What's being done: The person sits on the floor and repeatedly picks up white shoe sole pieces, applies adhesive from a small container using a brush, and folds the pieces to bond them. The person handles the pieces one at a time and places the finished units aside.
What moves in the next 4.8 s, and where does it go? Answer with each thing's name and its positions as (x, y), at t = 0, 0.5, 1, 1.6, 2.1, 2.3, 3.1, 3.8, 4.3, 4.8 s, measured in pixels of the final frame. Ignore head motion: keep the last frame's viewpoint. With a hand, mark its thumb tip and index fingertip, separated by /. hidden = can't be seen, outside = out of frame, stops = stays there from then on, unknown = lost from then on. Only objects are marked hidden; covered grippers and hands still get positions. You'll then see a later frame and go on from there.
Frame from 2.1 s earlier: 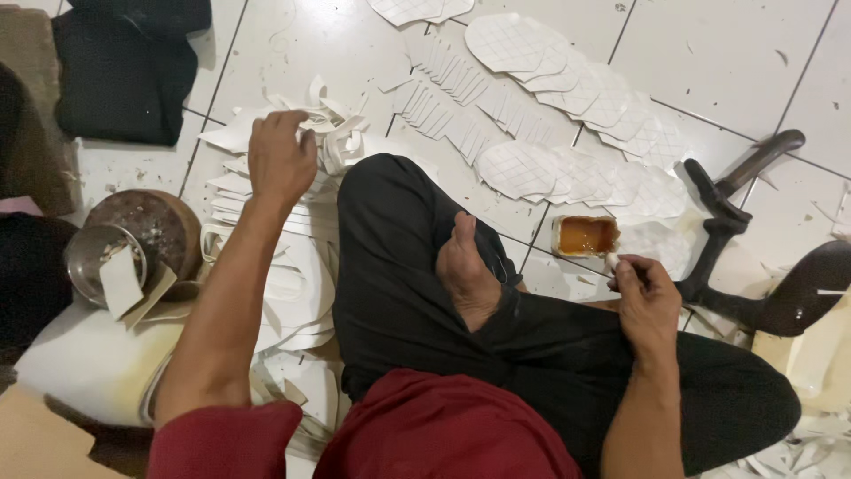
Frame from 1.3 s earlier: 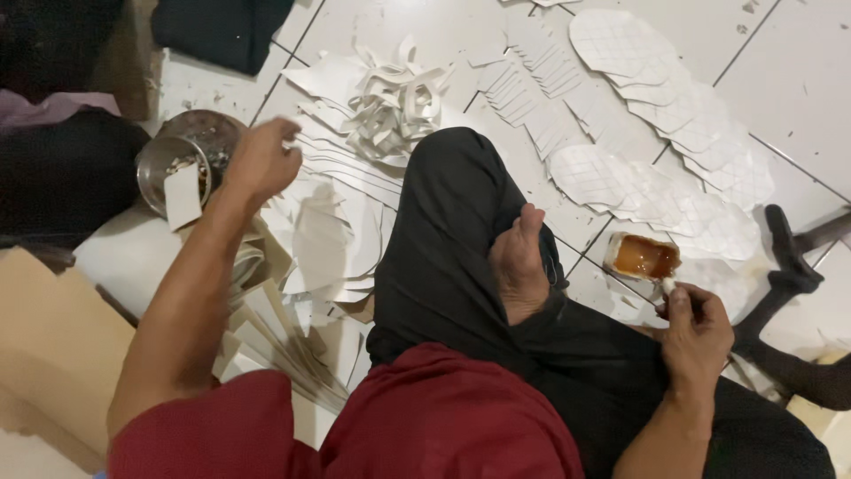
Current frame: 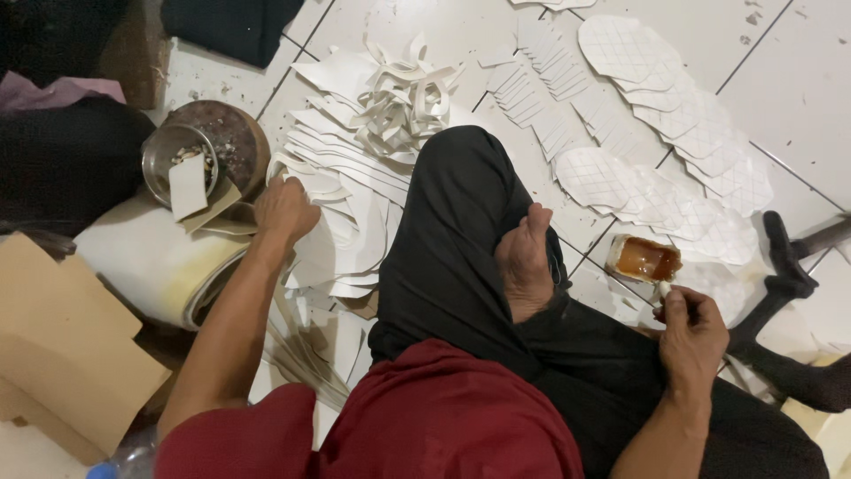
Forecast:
small glue brush: (664, 289) (663, 288) (667, 290) (665, 287) (671, 291) (673, 291) (679, 273) (673, 260) (664, 272) (728, 296)
curved white shoe strip: hidden hidden hidden hidden hidden (392, 88) (376, 78) (489, 210) (584, 290) (615, 308)
left hand: (306, 206)/(298, 199) (308, 206)/(301, 196) (312, 193)/(311, 178) (264, 172)/(259, 163) (356, 123)/(338, 141) (383, 86)/(386, 77) (382, 83)/(370, 77) (479, 197)/(488, 173) (588, 269)/(596, 246) (618, 291)/(635, 257)
right hand: (673, 292)/(671, 292) (675, 292)/(672, 290) (676, 294)/(675, 292) (677, 293)/(673, 291) (686, 290)/(694, 295) (691, 290)/(711, 292) (685, 274)/(678, 273) (678, 261)/(672, 269) (653, 287)/(654, 289) (745, 306)/(741, 289)

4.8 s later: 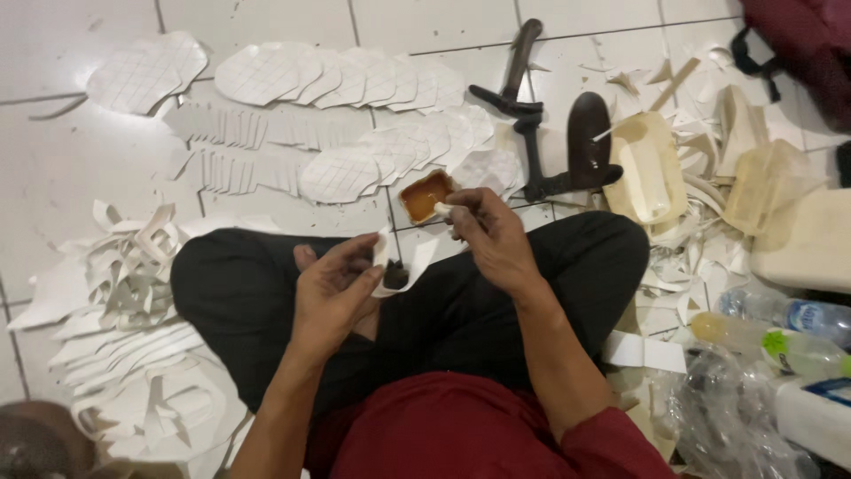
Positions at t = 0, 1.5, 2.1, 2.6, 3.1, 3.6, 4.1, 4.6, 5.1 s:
small glue brush: (444, 210) (413, 229) (407, 242) (402, 253) (410, 256) (431, 188) (443, 193) (427, 212) (383, 258)
curved white shoe strip: (395, 286) (400, 260) (398, 255) (401, 248) (384, 253) (368, 270) (370, 269) (376, 261) (375, 258)
left hand: (384, 274)/(373, 239) (394, 281)/(391, 231) (398, 291)/(389, 230) (392, 264)/(381, 223) (362, 251)/(364, 235) (352, 282)/(354, 255) (354, 270)/(355, 255) (368, 273)/(362, 238) (371, 271)/(362, 229)
right hand: (455, 209)/(449, 196) (420, 232)/(412, 224) (407, 255)/(403, 246) (406, 250)/(399, 244) (409, 258)/(407, 256) (433, 187)/(434, 188) (442, 201)/(452, 202) (443, 213)/(434, 210) (382, 258)/(380, 254)

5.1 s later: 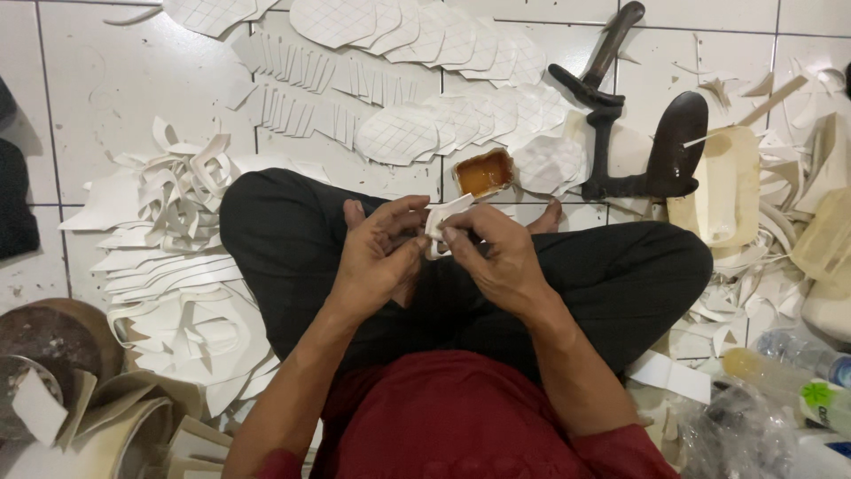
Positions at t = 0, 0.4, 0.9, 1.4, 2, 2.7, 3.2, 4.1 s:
small glue brush: (444, 230) (442, 232) (446, 226) (447, 224) (453, 222) (490, 178) (487, 196) (447, 238)
curved white shoe strip: (433, 229) (436, 228) (438, 233) (440, 237) (444, 233) (418, 237) (437, 235) (443, 242)
left hand: (427, 241)/(426, 197) (428, 240)/(429, 199) (433, 235)/(437, 209) (441, 265)/(440, 212) (436, 260)/(441, 213) (404, 233)/(400, 211) (428, 232)/(428, 215) (431, 229)/(434, 200)
right hand: (444, 230)/(441, 226) (445, 233)/(442, 226) (451, 225)/(446, 223) (454, 220)/(446, 215) (451, 227)/(447, 220) (491, 179)/(495, 183) (496, 198)/(490, 194) (452, 241)/(448, 234)

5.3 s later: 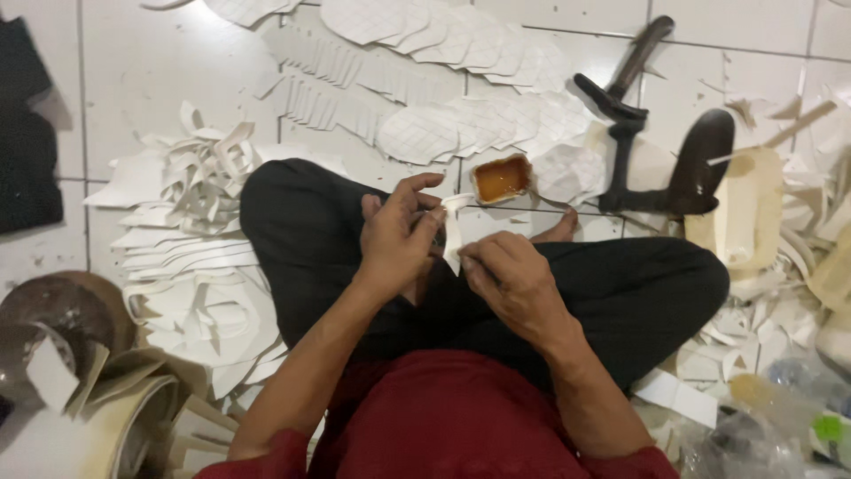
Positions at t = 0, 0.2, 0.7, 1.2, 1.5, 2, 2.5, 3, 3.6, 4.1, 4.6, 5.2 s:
small glue brush: (460, 255) (441, 276) (526, 202) (519, 196) (519, 193) (518, 196) (520, 200) (518, 200) (515, 184) (510, 177) (510, 191) (466, 209)
curved white shoe strip: (452, 229) (444, 219) (281, 102) (213, 77) (204, 79) (218, 91) stops
curved white shoe strip: hidden hidden hidden hidden hidden hidden hidden (218, 135) (208, 127) (323, 199) (420, 234) (449, 242)
left hand: (435, 215)/(435, 179) (431, 207)/(429, 176) (274, 98)/(267, 80) (195, 74)/(186, 64) (189, 77)/(167, 66) (196, 101)/(177, 88) (180, 96)/(178, 95) (229, 155)/(211, 143) (210, 139)/(198, 121) (303, 193)/(302, 165) (408, 222)/(407, 190) (442, 246)/(445, 198)
right hand: (462, 259)/(459, 256) (441, 281)/(444, 278) (527, 211)/(525, 218) (523, 198)/(520, 204) (523, 199)/(521, 201) (521, 199)/(518, 200) (524, 200)/(522, 202) (524, 201)/(521, 203) (518, 183)/(517, 182) (508, 177)/(517, 181) (509, 200)/(518, 208) (472, 207)/(467, 202)

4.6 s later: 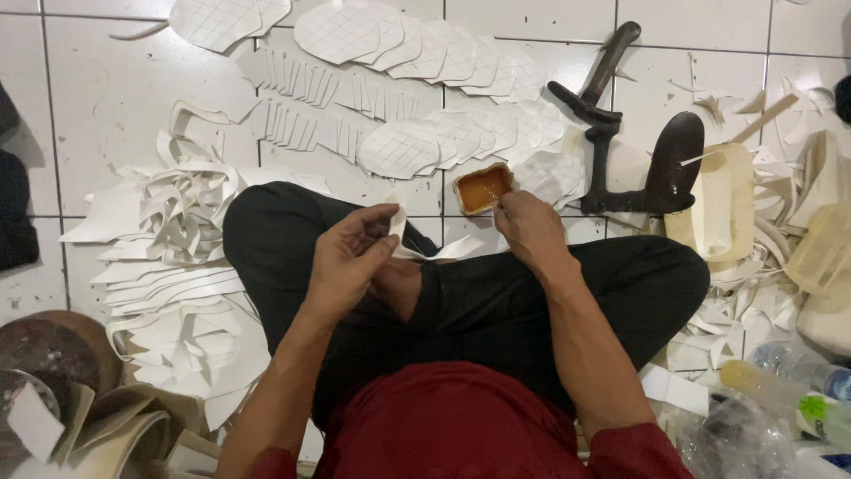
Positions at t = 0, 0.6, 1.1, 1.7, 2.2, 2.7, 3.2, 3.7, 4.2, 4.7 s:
small glue brush: (496, 200) (454, 225) (458, 211) (461, 214) (448, 254) (450, 236) (453, 234) (501, 202) (493, 188) (477, 219)
curved white shoe strip: (410, 250) (438, 256) (442, 254) (442, 250) (442, 240) (447, 241) (444, 248) (404, 254) (411, 253) (424, 247)
left hand: (397, 239)/(394, 207) (432, 261)/(432, 213) (436, 269)/(439, 219) (440, 266)/(444, 206) (436, 264)/(444, 200) (434, 237)/(432, 208) (436, 229)/(430, 207) (387, 236)/(399, 229) (403, 260)/(407, 223) (418, 255)/(422, 223)
right hand: (496, 209)/(505, 216) (460, 223)/(455, 218) (468, 206)/(462, 204) (469, 212)/(463, 212) (450, 254)/(448, 249) (460, 235)/(457, 232) (459, 232)/(453, 230) (509, 202)/(509, 201) (493, 202)/(502, 204) (478, 220)/(475, 218)

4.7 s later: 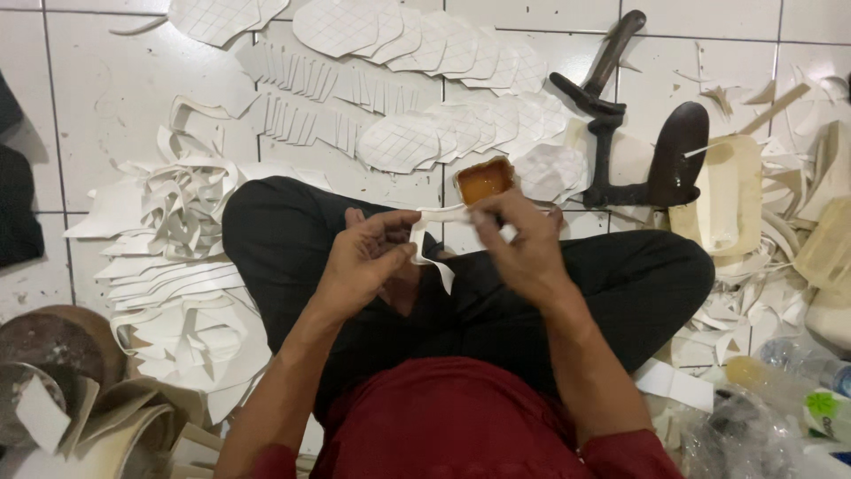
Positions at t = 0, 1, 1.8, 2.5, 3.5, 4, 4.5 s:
small glue brush: (472, 213) (434, 241) (435, 240) (440, 230) (436, 248) (429, 252) (423, 263)
curved white shoe strip: (419, 241) (431, 234) (429, 238) (431, 233) (432, 227) (428, 222) (407, 203)
left hand: (412, 249)/(417, 217) (420, 241)/(426, 215) (423, 239)/(420, 208) (421, 241)/(428, 214) (418, 242)/(429, 197) (420, 239)/(421, 198) (397, 216)/(400, 171)
right hand: (473, 214)/(470, 212) (440, 239)/(437, 234) (438, 245)/(437, 239) (443, 231)/(441, 227) (437, 253)/(437, 249) (432, 258)/(432, 255) (431, 266)/(428, 263)

